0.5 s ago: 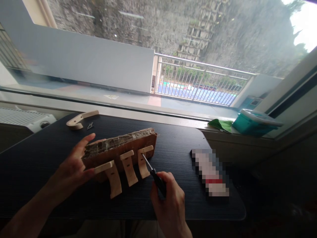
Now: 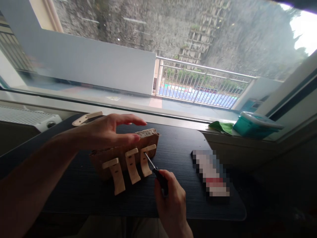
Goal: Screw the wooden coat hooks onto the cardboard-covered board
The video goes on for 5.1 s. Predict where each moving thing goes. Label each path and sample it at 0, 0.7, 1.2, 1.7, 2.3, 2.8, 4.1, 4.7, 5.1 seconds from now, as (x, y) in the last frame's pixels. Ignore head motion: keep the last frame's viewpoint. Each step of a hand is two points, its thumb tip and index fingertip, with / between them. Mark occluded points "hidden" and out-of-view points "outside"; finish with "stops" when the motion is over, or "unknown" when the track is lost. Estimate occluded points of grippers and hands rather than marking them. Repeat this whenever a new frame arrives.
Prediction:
cardboard-covered board with three wooden hooks: (125, 153) (127, 154) (128, 155) (127, 152) (127, 147) (128, 146) hidden (128, 148) (128, 148)
black-handled screwdriver: (157, 173) (159, 175) (158, 174) (159, 173) (157, 171) (157, 169) (158, 170) (159, 168) (161, 168)
left hand: (139, 136)/(145, 124) (152, 145)/(155, 151) (157, 143)/(159, 147) (132, 125)/(136, 119) (119, 163)/(118, 157) (120, 162)/(119, 157) unknown
right hand: (160, 181)/(159, 173) (161, 183)/(161, 174) (160, 183)/(160, 173) (161, 183)/(161, 171) (159, 180)/(159, 170) (160, 179)/(159, 169) (159, 178)/(158, 167) (161, 173)/(159, 167) (162, 171)/(161, 167)

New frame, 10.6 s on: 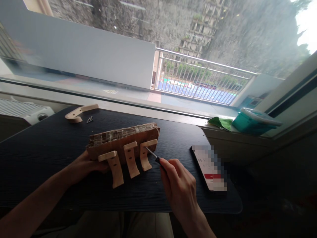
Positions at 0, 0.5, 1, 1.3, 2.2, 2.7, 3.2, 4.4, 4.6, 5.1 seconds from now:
cardboard-covered board with three wooden hooks: (124, 142) (124, 142) (123, 142) (123, 142) (123, 143) (124, 144) hidden (124, 143) (124, 143) (119, 152)
right hand: (164, 169)/(160, 161) (160, 170)/(158, 163) (162, 171)/(158, 162) (158, 170)/(157, 164) (159, 170)/(158, 165) (161, 175)/(158, 168) (160, 171)/(159, 164) (158, 172)/(156, 166) (158, 170)/(157, 165) (145, 135)/(147, 138)

